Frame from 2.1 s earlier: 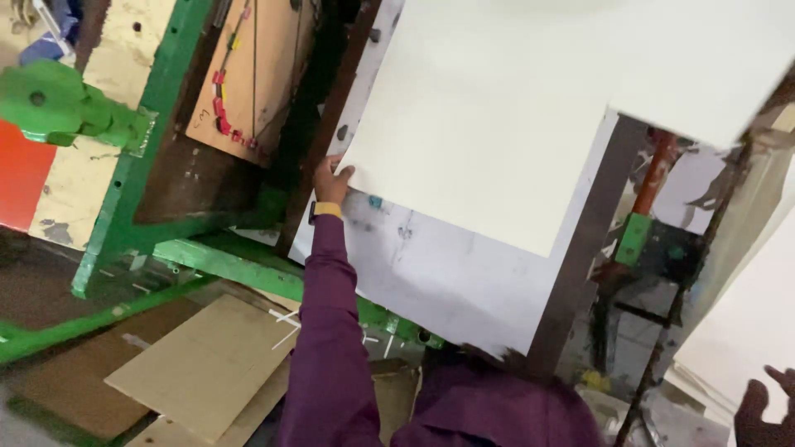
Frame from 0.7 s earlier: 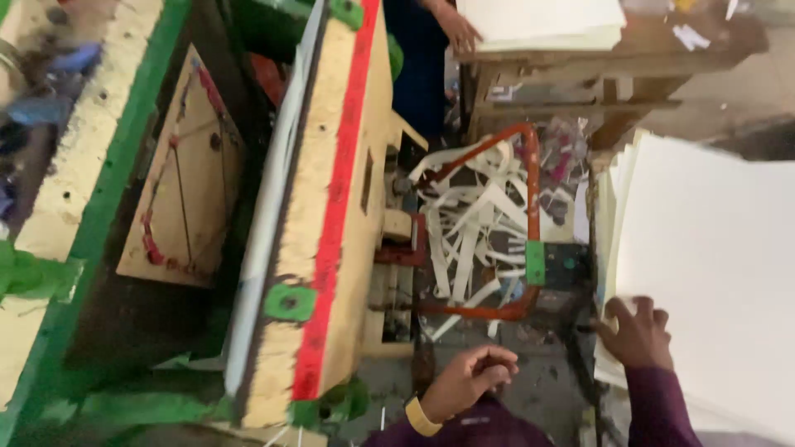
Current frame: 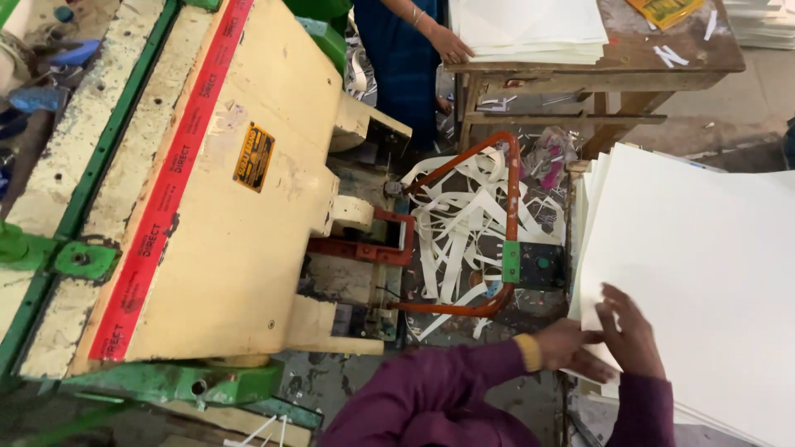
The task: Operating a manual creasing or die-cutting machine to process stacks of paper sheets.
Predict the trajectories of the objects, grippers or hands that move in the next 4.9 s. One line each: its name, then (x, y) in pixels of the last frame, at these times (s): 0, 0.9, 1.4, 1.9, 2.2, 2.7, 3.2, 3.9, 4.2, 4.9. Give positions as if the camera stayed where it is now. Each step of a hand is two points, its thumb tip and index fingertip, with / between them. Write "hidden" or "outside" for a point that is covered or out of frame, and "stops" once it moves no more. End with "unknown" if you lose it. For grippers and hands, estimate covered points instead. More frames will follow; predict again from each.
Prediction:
large white paper sheet: (702, 292) (420, 141) (396, 183) (371, 177) (267, 206) (267, 206) hidden hidden hidden hidden
large white paper sheet: hidden (616, 274) (616, 274) (616, 274) (616, 274) (616, 274) (616, 274) (681, 327) (614, 278) (341, 181)
left hand: (600, 334)/(602, 334) (236, 183)/(247, 159) (271, 252)/(267, 246) (258, 257)/(247, 255) (85, 283)/outside (342, 424)/(348, 389) (455, 356)/(465, 350) (575, 342)/(584, 337) (473, 231)/(482, 210) (247, 237)/(237, 225)
right hand: (594, 314)/(597, 296) (489, 371)/(483, 361) (489, 342)/(492, 327) unknown

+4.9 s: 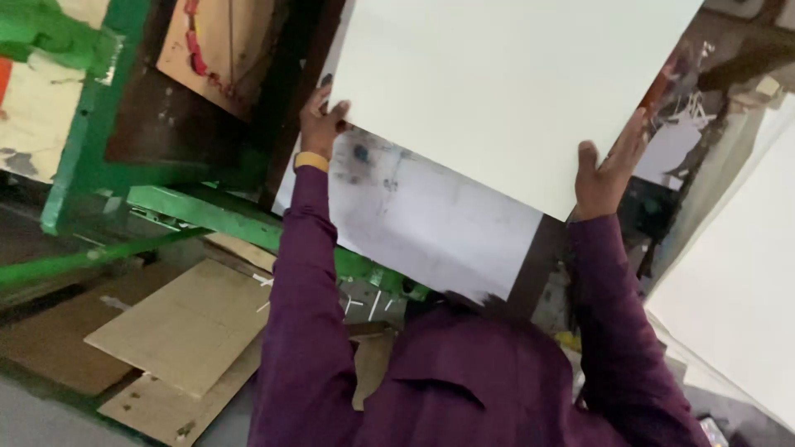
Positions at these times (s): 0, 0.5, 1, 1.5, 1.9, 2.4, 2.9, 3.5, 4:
large white paper sheet: (509, 81) (481, 103) (510, 116) (510, 116) hidden hidden hidden hidden hidden
large white paper sheet: (739, 286) (739, 286) (739, 286) (739, 286) (739, 286) outside (710, 222) (490, 102) (476, 118)
left hand: (351, 111)/(340, 94) (332, 147)/(321, 138) (489, 321)/(498, 299) (574, 421)/(585, 416) (572, 315)/(579, 312) (688, 346)/(687, 338) (528, 156)/(542, 130) (348, 129)/(343, 118) (323, 148)/(316, 144)
right hand: (586, 152)/(640, 123) (610, 223)/(615, 207) (686, 337)/(702, 319) (698, 327)/(704, 322) (673, 321)/(685, 319) (749, 376)/(783, 357) (692, 364)/(724, 354) (572, 178)/(608, 137) (664, 275)/(669, 267)

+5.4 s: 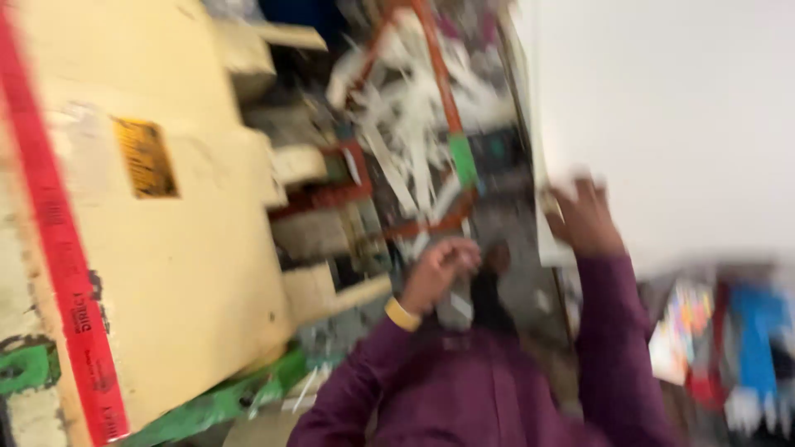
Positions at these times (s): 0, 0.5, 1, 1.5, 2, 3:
large white paper sheet: (671, 130) (656, 136) (624, 98) (321, 68) (298, 127) (205, 203)
left hand: (467, 252)/(475, 244) (532, 228)/(540, 226) (443, 116)/(441, 92) (171, 222)/(177, 196) (239, 235)/(226, 234) (416, 399)/(433, 375)
right hand: (547, 210)/(546, 188) (534, 210)/(539, 185) (548, 231)/(550, 217) (463, 208)/(463, 197) (527, 182)/(532, 174) (562, 196)/(565, 189)

